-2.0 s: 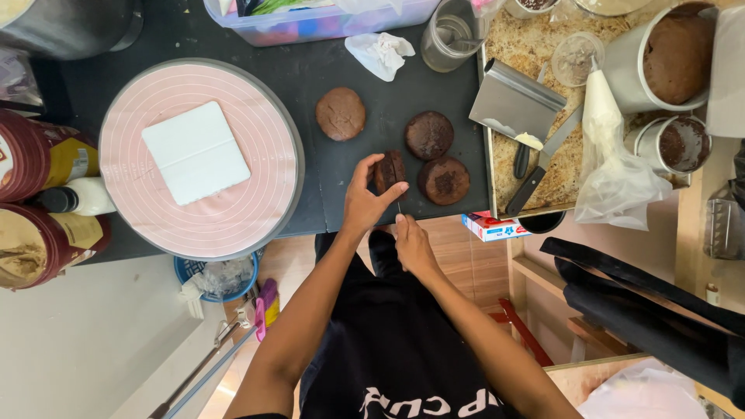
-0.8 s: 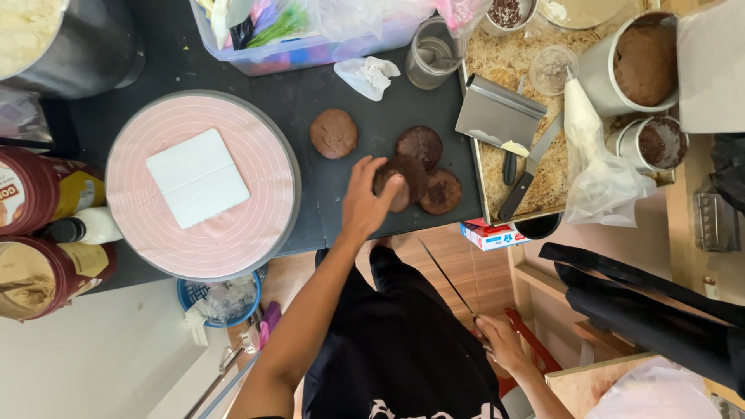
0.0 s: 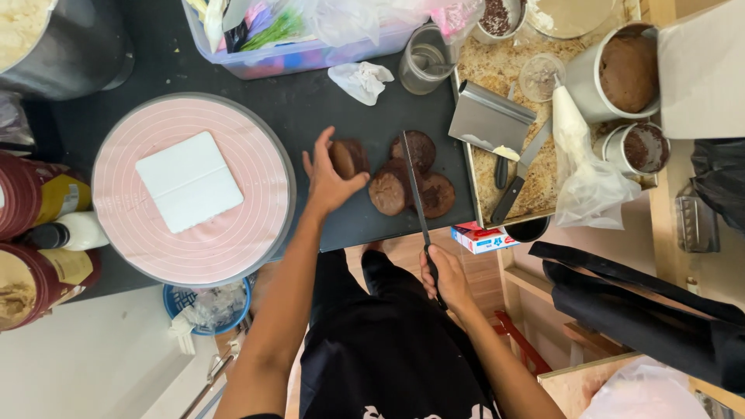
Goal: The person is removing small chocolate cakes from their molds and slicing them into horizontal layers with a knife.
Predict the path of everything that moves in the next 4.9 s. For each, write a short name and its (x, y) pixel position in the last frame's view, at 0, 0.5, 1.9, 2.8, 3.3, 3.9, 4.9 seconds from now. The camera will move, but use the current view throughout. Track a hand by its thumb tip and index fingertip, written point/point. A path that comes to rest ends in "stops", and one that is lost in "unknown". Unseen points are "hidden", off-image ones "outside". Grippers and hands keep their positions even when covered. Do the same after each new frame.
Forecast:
small chocolate cake with mottled light top: (392, 187) (392, 187) (392, 187) (392, 187) (392, 187) (392, 187) (381, 204)
small smooth brown chocolate cake: (347, 159) (336, 167) (332, 166) (338, 162) (348, 167) hidden (345, 209)
long serrated knife with black handle: (420, 215) (364, 206) (360, 200) (353, 186) (371, 226) (445, 274) (445, 195)
left hand: (367, 177)/(332, 128) (348, 180)/(335, 148) (348, 180)/(332, 150) (361, 177)/(333, 148) (362, 173)/(332, 148) (404, 198)/(375, 144) (378, 230)/(400, 194)
right hand: (433, 248)/(423, 266) (381, 236)/(380, 253) (371, 223)/(373, 243) (359, 203)/(362, 222) (375, 235)/(378, 241) (461, 310)/(460, 331) (440, 229)/(433, 243)

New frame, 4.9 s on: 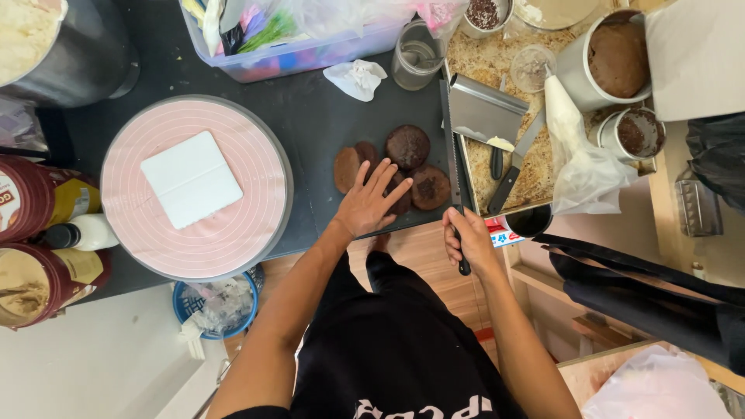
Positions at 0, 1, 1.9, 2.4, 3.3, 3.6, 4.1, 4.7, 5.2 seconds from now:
small chocolate cake with mottled light top: (393, 193) (331, 195) (358, 189) stops
small dark chocolate cake: (407, 147) (407, 147) (389, 139) (391, 142) (401, 126) stops
long serrated knife with black handle: (454, 175) (458, 172) (444, 195) (413, 176) (408, 166) (409, 167) (410, 173) (402, 162) (402, 185)
left hand: (393, 218)/(410, 180) (353, 218)/(380, 178) (399, 167)/(380, 116) (396, 154)/(387, 124) (400, 147)/(392, 115) (400, 147)/(393, 116) (400, 148)/(395, 116) (411, 153)/(393, 116) (411, 147)/(392, 116)
right hand: (452, 209)/(446, 224) (457, 208)/(450, 223) (445, 221)/(438, 236) (422, 206)/(414, 224) (417, 202)/(414, 223) (417, 195)/(414, 217) (411, 184)/(411, 208) (403, 171)/(403, 193) (403, 195)/(406, 208)

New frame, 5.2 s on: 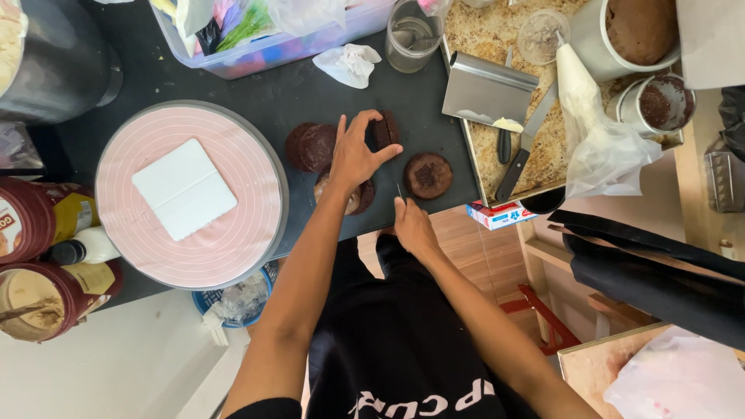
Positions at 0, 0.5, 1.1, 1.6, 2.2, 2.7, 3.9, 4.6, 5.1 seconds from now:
small dark chocolate cake: (385, 132) (393, 129) (427, 127) (427, 127) (425, 134) (434, 126) (428, 121) stops
small chocolate cake with dark center patch: (428, 176) (428, 176) (428, 176) (428, 176) (428, 176) (428, 176) (407, 181) (416, 181) (416, 179)
long serrated knife with black handle: (397, 186) (420, 236) (502, 228) (508, 219) (494, 213) (495, 208) (435, 212) stops
left hand: (400, 150)/(379, 117) (403, 135)/(379, 101) (437, 125)/(401, 79) (431, 220)/(465, 165) (434, 162)/(392, 105) (442, 150)/(427, 100) (420, 203)/(396, 160) (426, 203)/(409, 175) (424, 203)/(408, 174)
right hand: (397, 197)/(402, 209) (425, 250)/(423, 256) (505, 275)/(491, 289) (509, 262)/(493, 276) (497, 255)/(482, 269) (498, 252)/(483, 266) (454, 246)/(453, 266) (454, 249)/(455, 265) (452, 249)/(451, 260)

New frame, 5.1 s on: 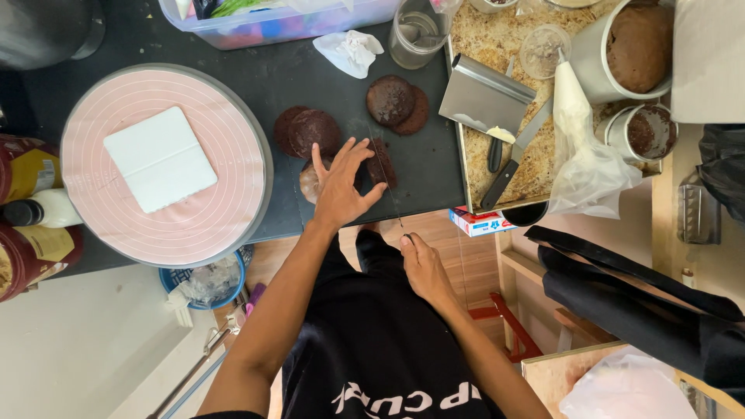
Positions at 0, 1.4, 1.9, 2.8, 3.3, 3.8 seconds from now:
right hand: (405, 237)/(405, 249) (399, 226)/(399, 238) (396, 213)/(397, 224) (392, 219)/(395, 228) (399, 229)/(402, 237) (390, 212)/(391, 222)

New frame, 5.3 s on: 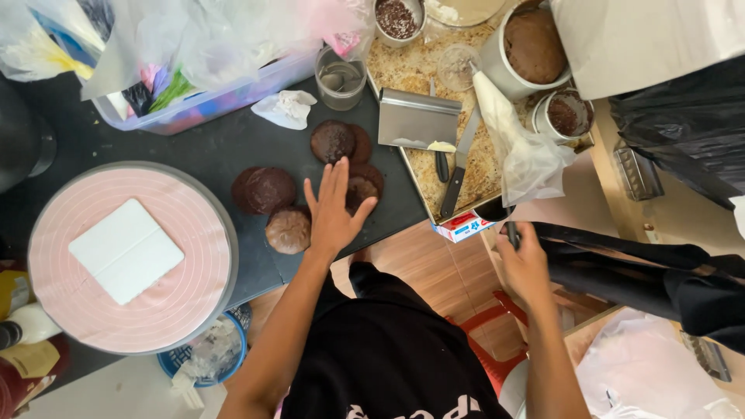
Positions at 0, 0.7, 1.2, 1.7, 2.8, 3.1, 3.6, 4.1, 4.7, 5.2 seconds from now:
long serrated knife with black handle: (509, 209) (475, 139) (477, 131) (426, 154) stops
crumpled white tissue: (284, 108) (284, 108) (281, 86) (270, 178) (313, 214) (308, 228) (353, 208) (320, 232) (300, 229) (290, 234)
left hand: (373, 200)/(341, 159) (239, 156)/(271, 135) (300, 104)/(297, 105) (327, 189)/(329, 180) (277, 199)/(323, 184) (267, 212)/(326, 201) (260, 212)/(311, 193) (300, 215)/(307, 186) (270, 222)/(331, 208) (330, 257)/(329, 209)
right hand: (500, 234)/(506, 231) (489, 187)/(500, 168) (488, 201)/(493, 183) (323, 203)/(301, 173) (351, 208)/(348, 184) (348, 218)/(341, 211) (379, 198)/(377, 190) (350, 221)/(346, 211) (342, 211)/(336, 194) (337, 231)/(321, 206)

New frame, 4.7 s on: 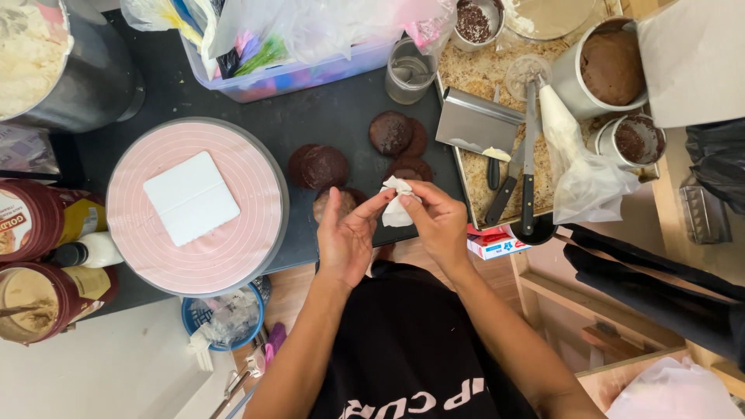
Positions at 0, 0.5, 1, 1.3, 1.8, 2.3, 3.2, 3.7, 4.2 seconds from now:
crumpled white tissue: (397, 201) (386, 204) (398, 207) (397, 212) (393, 212) (418, 211) (405, 187) (392, 178) (375, 207)
left hand: (331, 192)/(392, 194) (377, 241)/(385, 195) (381, 245)/(393, 203) (379, 254)/(394, 213) (365, 219)/(364, 181) (302, 261)/(324, 179) (282, 231)/(331, 173) (300, 224)/(363, 186) (291, 191)/(368, 167)
right hand: (403, 199)/(401, 181) (397, 217)/(388, 188) (401, 209)/(399, 194) (401, 211)/(397, 200) (394, 215)/(394, 197) (421, 210)/(414, 199) (413, 181)/(413, 162) (394, 174)/(396, 169) (378, 210)/(377, 195)

